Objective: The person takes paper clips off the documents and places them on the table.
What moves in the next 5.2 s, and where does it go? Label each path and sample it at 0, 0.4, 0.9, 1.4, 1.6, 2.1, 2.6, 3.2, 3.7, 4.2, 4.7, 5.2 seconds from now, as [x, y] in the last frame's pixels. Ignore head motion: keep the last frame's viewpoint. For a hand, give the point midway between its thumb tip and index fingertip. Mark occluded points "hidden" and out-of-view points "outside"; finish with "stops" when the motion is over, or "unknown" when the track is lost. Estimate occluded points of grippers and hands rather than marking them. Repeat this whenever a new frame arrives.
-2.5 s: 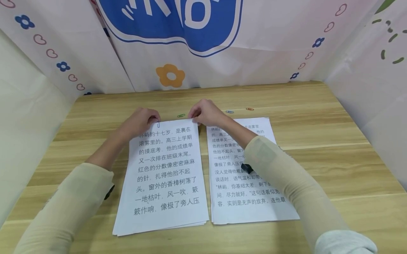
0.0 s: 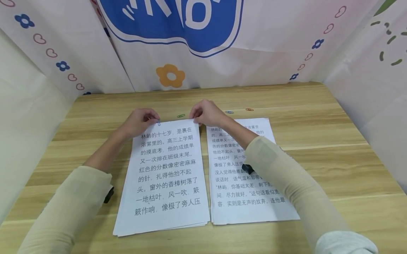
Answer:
blue-purple paper clip: [159, 123] [159, 123] [159, 122] [158, 121] [158, 121] [158, 121] [160, 121] [160, 118] stops

